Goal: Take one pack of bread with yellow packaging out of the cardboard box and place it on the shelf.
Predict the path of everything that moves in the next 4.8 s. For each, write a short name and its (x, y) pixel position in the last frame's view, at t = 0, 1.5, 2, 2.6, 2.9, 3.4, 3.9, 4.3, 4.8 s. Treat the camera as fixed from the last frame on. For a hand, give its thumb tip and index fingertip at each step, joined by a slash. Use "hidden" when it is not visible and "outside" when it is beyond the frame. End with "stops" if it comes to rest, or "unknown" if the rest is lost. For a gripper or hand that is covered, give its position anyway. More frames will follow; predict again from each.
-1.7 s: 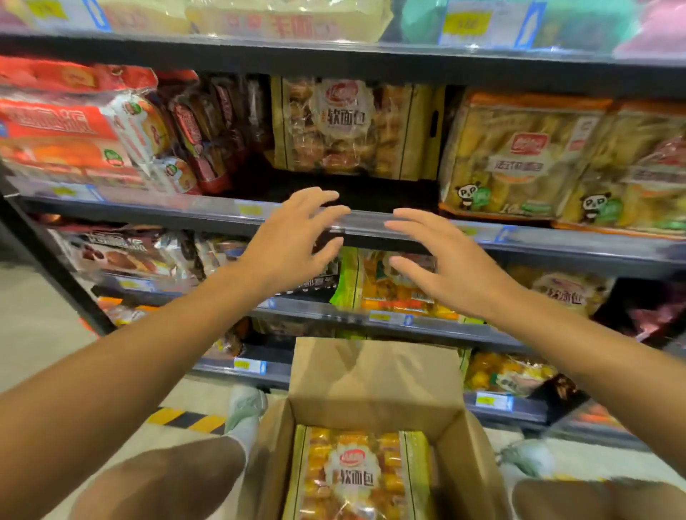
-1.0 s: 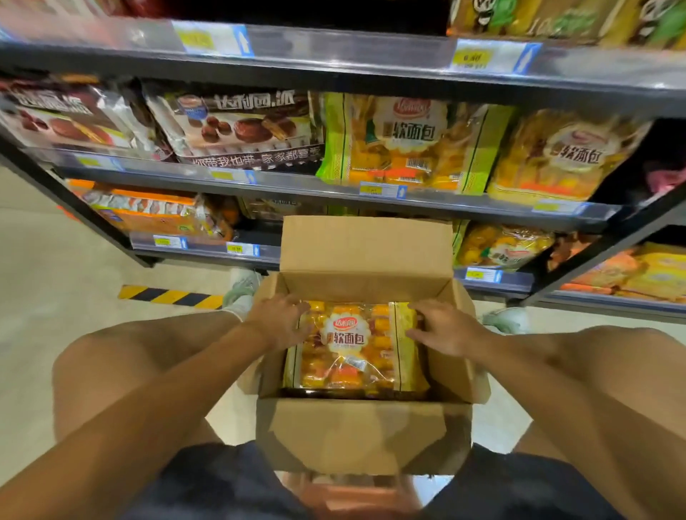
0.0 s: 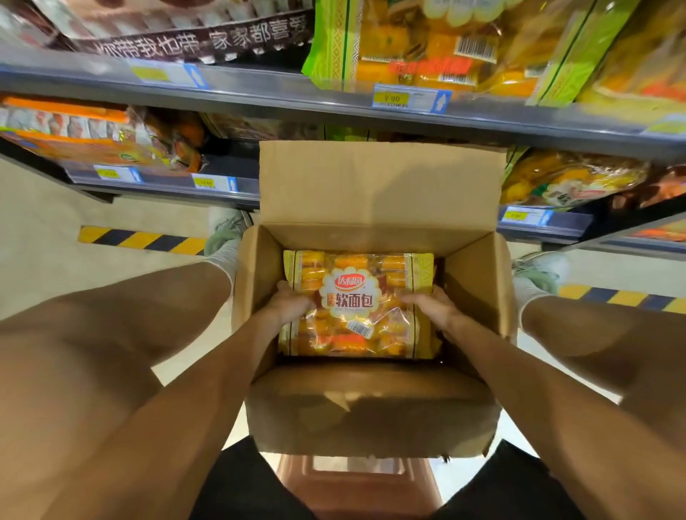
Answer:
yellow bread pack: (358, 305) (308, 29) hidden hidden hidden hidden hidden outside outside
left hand: (317, 308)/(290, 289) (68, 52)/outside unknown
right hand: (398, 296)/(414, 287) (496, 110)/(550, 35) unknown

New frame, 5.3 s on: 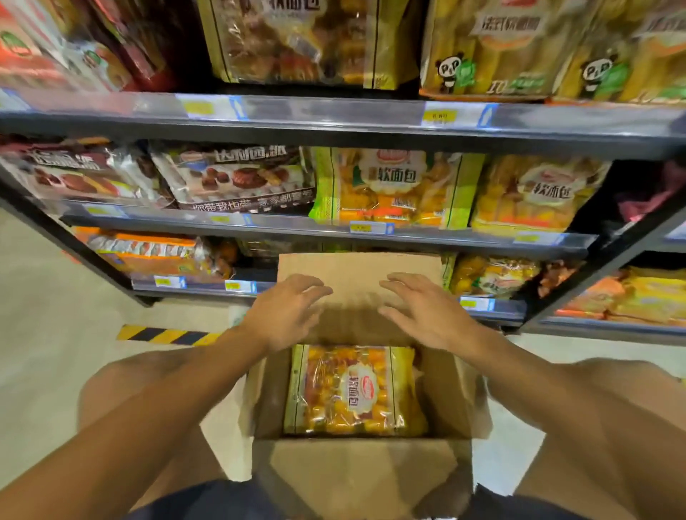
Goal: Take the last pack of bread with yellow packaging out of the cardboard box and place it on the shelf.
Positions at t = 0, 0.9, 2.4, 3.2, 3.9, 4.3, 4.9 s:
yellow bread pack: (352, 390) (352, 377) (347, 369) (276, 213) outside outside outside
left hand: (318, 311)/(326, 293) (332, 382)/(305, 363) (316, 349)/(303, 352) (225, 229)/(206, 201) (107, 38)/(73, 2) (175, 36)/outside (242, 70)/outside
right hand: (381, 306)/(381, 280) (384, 387)/(410, 370) (385, 361)/(393, 356) (393, 235)/(418, 202) (367, 25)/outside (386, 40)/(441, 8) (373, 35)/outside

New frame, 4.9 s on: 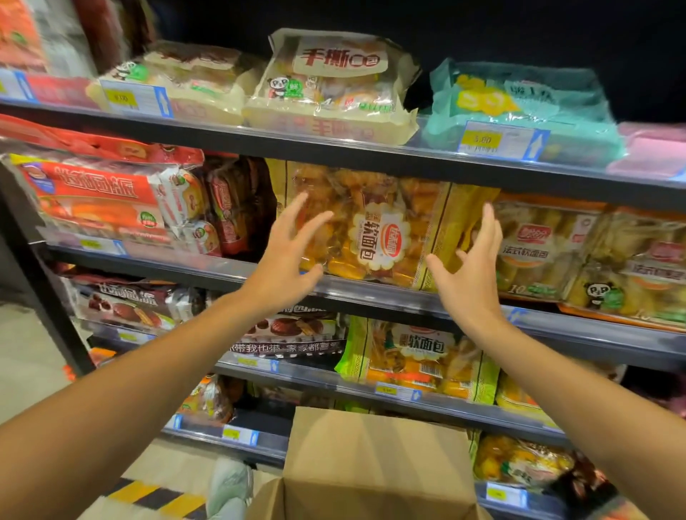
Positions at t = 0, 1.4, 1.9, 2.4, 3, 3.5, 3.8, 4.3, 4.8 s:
yellow bread pack: (377, 227) (369, 224) (369, 224) (352, 224) stops
left hand: (322, 262)/(331, 212) (342, 259)/(339, 194) (333, 260)/(324, 208) (426, 272)/(437, 229) (533, 274)/(506, 258) (539, 279)/(518, 245) (548, 268)/(528, 249) (533, 278)/(514, 251) (476, 408)/(482, 375)
right hand: (429, 255)/(481, 202) (388, 270)/(410, 213) (381, 263)/(410, 233) (482, 295)/(492, 243) (609, 284)/(636, 266) (598, 284)/(632, 259) (617, 297)/(643, 268) (623, 291)/(639, 265) (570, 433)/(561, 393)

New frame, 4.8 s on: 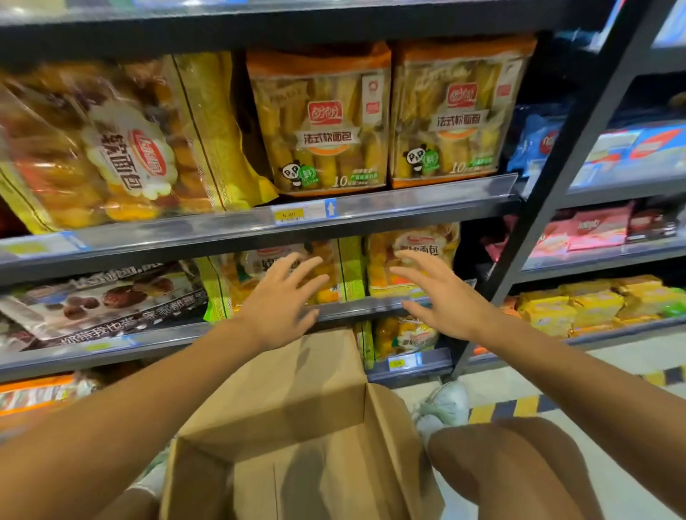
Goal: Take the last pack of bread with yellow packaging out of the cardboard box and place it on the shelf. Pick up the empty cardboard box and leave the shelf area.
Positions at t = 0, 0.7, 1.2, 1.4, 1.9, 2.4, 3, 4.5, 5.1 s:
open cardboard box: (295, 450) (295, 450) (295, 450) (295, 450) (295, 450) (295, 450) (295, 450) (295, 450) (298, 473)
left hand: (318, 311)/(323, 278) (281, 312)/(284, 282) (252, 321)/(263, 289) (270, 311)/(272, 282) (294, 290)/(294, 267) (288, 295)/(288, 276) (212, 399)/(212, 354) outside outside
right hand: (404, 302)/(394, 269) (386, 284)/(384, 259) (338, 299)/(333, 283) (369, 287)/(365, 264) (387, 263)/(413, 261) (389, 266)/(414, 259) (339, 349)/(338, 311) outside/(422, 474) outside/(385, 463)

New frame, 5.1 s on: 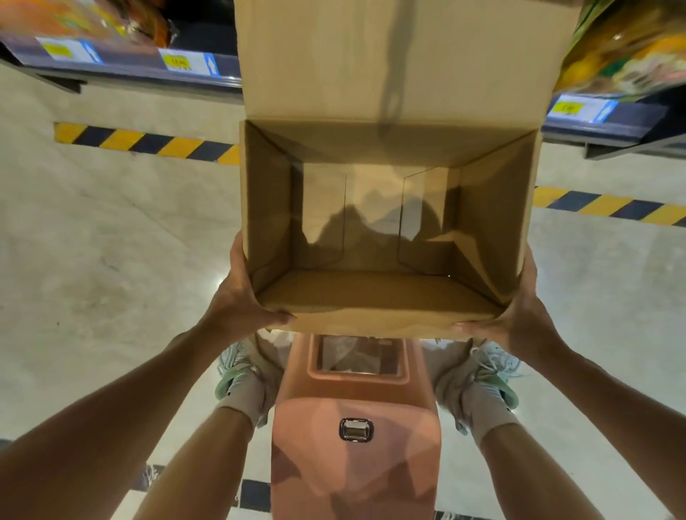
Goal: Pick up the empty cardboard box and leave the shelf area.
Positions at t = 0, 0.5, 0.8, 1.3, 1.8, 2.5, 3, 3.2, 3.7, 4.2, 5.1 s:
open cardboard box: (386, 204) (443, 247) (540, 287) outside hidden hidden hidden hidden hidden hidden hidden
left hand: (293, 320)/(250, 230) (310, 379)/(271, 230) (379, 492)/(359, 235) unknown
right hand: (455, 332)/(511, 240) (544, 426)/(632, 313) outside unknown

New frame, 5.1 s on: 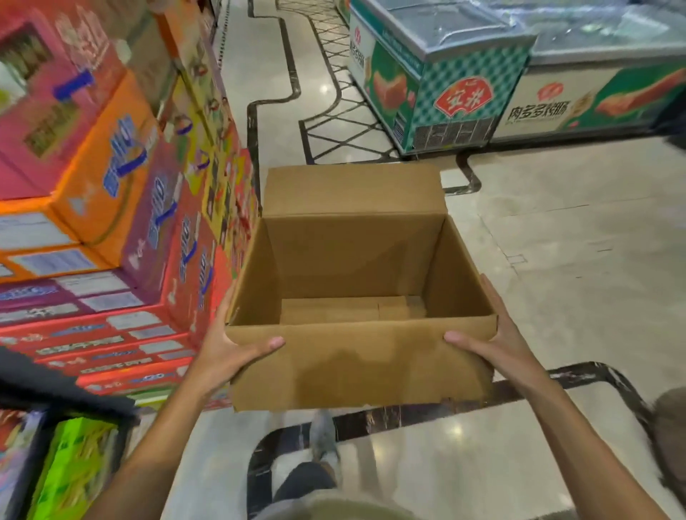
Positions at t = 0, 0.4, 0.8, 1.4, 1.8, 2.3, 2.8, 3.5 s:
open cardboard box: (359, 287) (369, 148) (374, 77) (357, 31) (357, 18) (350, 21) (350, 66) (356, 102)
left hand: (280, 341)/(243, 280) (319, 168)/(289, 138) (342, 90)/(311, 76) (332, 37)/(314, 36) (337, 23)/(321, 21) (336, 25)/(322, 26) (340, 70)/(327, 72) (345, 106)/(334, 105)
right hand: (444, 336)/(483, 273) (422, 183)/(451, 156) (413, 95)/(429, 82) (385, 38)/(399, 34) (381, 23)/(392, 21) (371, 23)/(379, 23) (368, 65)/(373, 65) (373, 108)/(377, 104)

